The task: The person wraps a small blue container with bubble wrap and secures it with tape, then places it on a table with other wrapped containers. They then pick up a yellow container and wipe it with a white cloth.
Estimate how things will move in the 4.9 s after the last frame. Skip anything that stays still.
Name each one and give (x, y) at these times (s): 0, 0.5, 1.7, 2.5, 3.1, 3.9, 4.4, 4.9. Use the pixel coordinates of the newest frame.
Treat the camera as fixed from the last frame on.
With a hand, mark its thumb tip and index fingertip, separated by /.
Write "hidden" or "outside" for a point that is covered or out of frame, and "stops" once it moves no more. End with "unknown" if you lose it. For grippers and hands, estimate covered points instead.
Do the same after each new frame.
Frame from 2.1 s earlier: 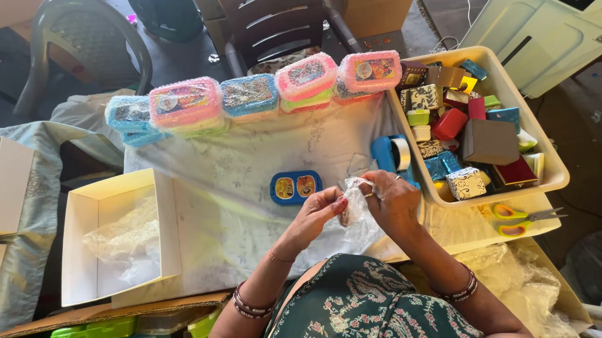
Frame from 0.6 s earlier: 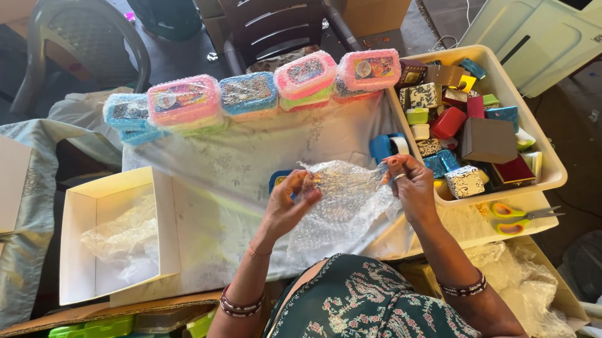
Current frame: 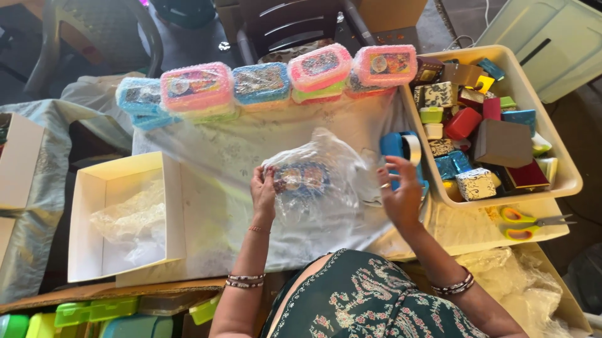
small blue container: (302, 179) (302, 179) (302, 179) (304, 179) (375, 141) (343, 178) (342, 183) (364, 175)
clear bubble wrap sheet: (315, 188) (298, 194) (294, 181) (255, 155) (303, 173) (321, 190) (293, 194) (290, 194)
left hand: (271, 167)/(272, 165) (264, 193)/(245, 180) (302, 206)/(302, 206) (228, 187)/(235, 185) (331, 207)/(331, 207) (310, 210)/(301, 205) (256, 213)/(236, 198) (311, 214)/(297, 186)
right hand: (380, 168)/(387, 160) (342, 234)/(331, 215) (344, 216)/(344, 201) (313, 205)/(303, 168) (361, 169)/(386, 141) (343, 203)/(354, 171) (345, 205)/(353, 176) (361, 199)/(371, 171)

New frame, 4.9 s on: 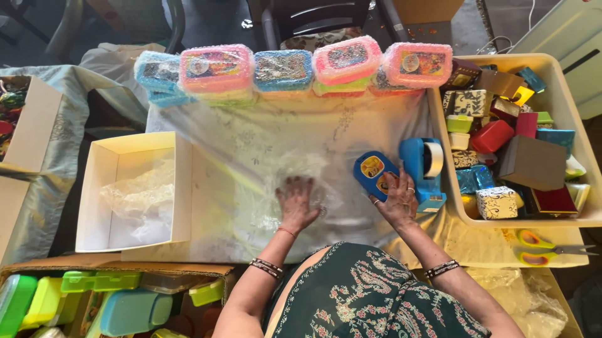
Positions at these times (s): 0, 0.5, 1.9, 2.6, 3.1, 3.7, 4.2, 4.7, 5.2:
small blue container: (378, 176) (382, 176) (374, 162) (313, 185) stops
clear bubble wrap sheet: (301, 186) (298, 183) (317, 185) (317, 185) (316, 184) (315, 179) (318, 174) (319, 172) (323, 171)
left hand: (319, 208)/(309, 178) (324, 217)/(308, 184) (325, 214)/(317, 191) (298, 184)/(294, 185) (310, 214)/(303, 205) (300, 209)/(299, 205) (306, 182)/(298, 183) (297, 170)/(290, 170) (318, 160)/(303, 134)
right hand: (372, 200)/(387, 172) (334, 197)/(340, 186) (376, 170)/(387, 156) (345, 186)/(346, 182) (332, 212)/(336, 199) (338, 200)/(339, 200) (344, 185)/(342, 173) (331, 200)/(320, 186) (333, 205)/(319, 188)

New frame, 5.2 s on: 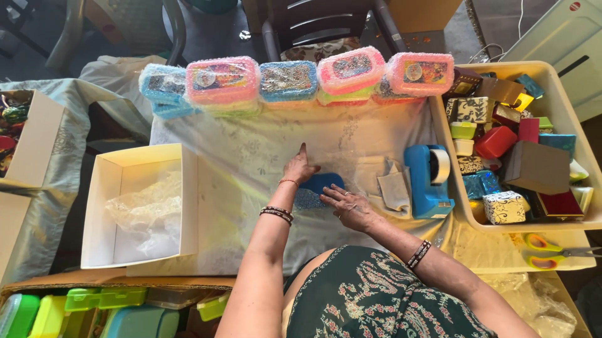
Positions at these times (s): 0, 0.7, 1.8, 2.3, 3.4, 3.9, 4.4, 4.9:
clear bubble wrap sheet: (325, 179) (323, 186) (321, 187) (319, 187) (323, 186) (321, 185) (315, 188) (320, 188)
left hand: (319, 168)/(302, 143) (320, 183)/(327, 180) (318, 195)/(319, 189) (328, 203)/(316, 176) (326, 199)/(315, 173) (328, 199)/(316, 174) (282, 206)/(269, 195) (298, 179)/(312, 171)
right hand: (336, 213)/(322, 196) (334, 216)/(322, 195) (332, 175)/(326, 168) (333, 182)/(330, 178) (340, 204)/(329, 189) (345, 201)/(333, 189) (338, 211)/(326, 196) (338, 214)/(327, 196)

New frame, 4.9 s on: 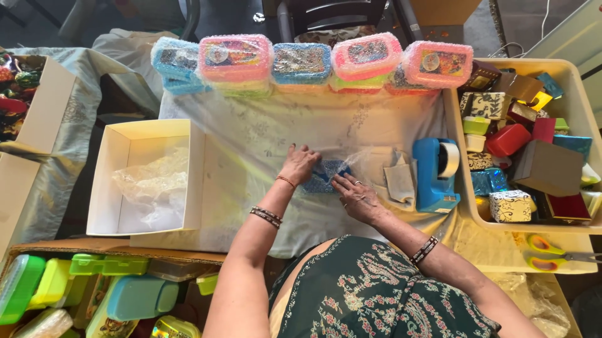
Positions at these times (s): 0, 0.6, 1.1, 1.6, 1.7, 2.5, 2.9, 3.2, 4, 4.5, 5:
left hand: (306, 162)/(320, 156) (284, 178)/(290, 175) (322, 190)/(322, 175) (322, 190)/(322, 175) (320, 192)/(321, 172) (317, 178)/(310, 170) (317, 176)/(316, 166) (316, 176)/(312, 160) (294, 176)/(287, 159) (317, 174)/(318, 170) (326, 187)/(327, 169)
right hand: (343, 200)/(333, 181) (344, 200)/(336, 182) (342, 199)/(334, 182) (342, 196)/(333, 173) (343, 200)/(334, 177) (342, 200)/(333, 178) (349, 186)/(345, 170) (365, 199)/(366, 201) (365, 203)/(365, 200) (359, 206)/(357, 204) (362, 197)/(357, 203)

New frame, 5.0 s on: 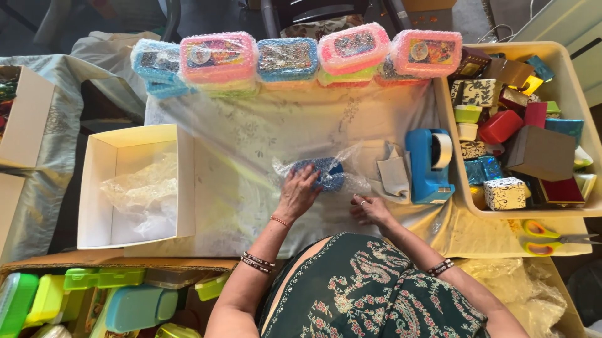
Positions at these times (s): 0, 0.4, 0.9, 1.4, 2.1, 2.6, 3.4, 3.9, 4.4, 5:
strip of clear tape: hidden hidden hidden hidden (433, 169) (437, 167) (436, 187) (444, 194) (447, 193) (450, 192)
left hand: (319, 188)/(319, 171) (316, 189)/(315, 175) (297, 184)/(297, 171) (302, 184)/(302, 171) (301, 182)/(301, 169) (301, 181)/(301, 168) (302, 182)/(302, 169) (305, 183)/(302, 164) (309, 183)/(303, 169) (303, 179)/(303, 171)
right hand: (356, 196)/(352, 202) (365, 179)/(360, 179) (398, 181)/(394, 181) (445, 170)/(449, 173) (433, 173)/(438, 178) (444, 169)/(443, 175) (432, 190)/(437, 195) (441, 192)/(442, 203) (447, 192)/(445, 198) (448, 191)/(455, 202)

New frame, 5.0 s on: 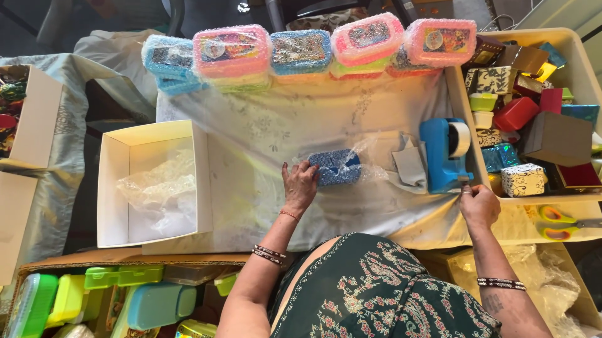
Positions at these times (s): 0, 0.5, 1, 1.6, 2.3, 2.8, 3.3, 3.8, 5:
strip of clear tape: (465, 185) (457, 202) (356, 176) (337, 174) (344, 179) (331, 175) (324, 170) (322, 162) (318, 168)
left hand: (318, 175)/(318, 167) (317, 174)/(317, 171) (347, 178)/(347, 173) (333, 177)/(333, 172) (339, 190)/(337, 185) (332, 180)/(334, 177) (321, 165)/(323, 160) (320, 158)/(316, 154) (315, 172)/(314, 163)
right hand: (463, 184)/(470, 195) (452, 206)/(452, 210) (364, 179)/(361, 185) (345, 167)/(335, 183) (368, 165)/(354, 170) (334, 184)/(333, 178) (327, 174)/(323, 178) (321, 167)/(320, 171) (322, 166)/(324, 172)

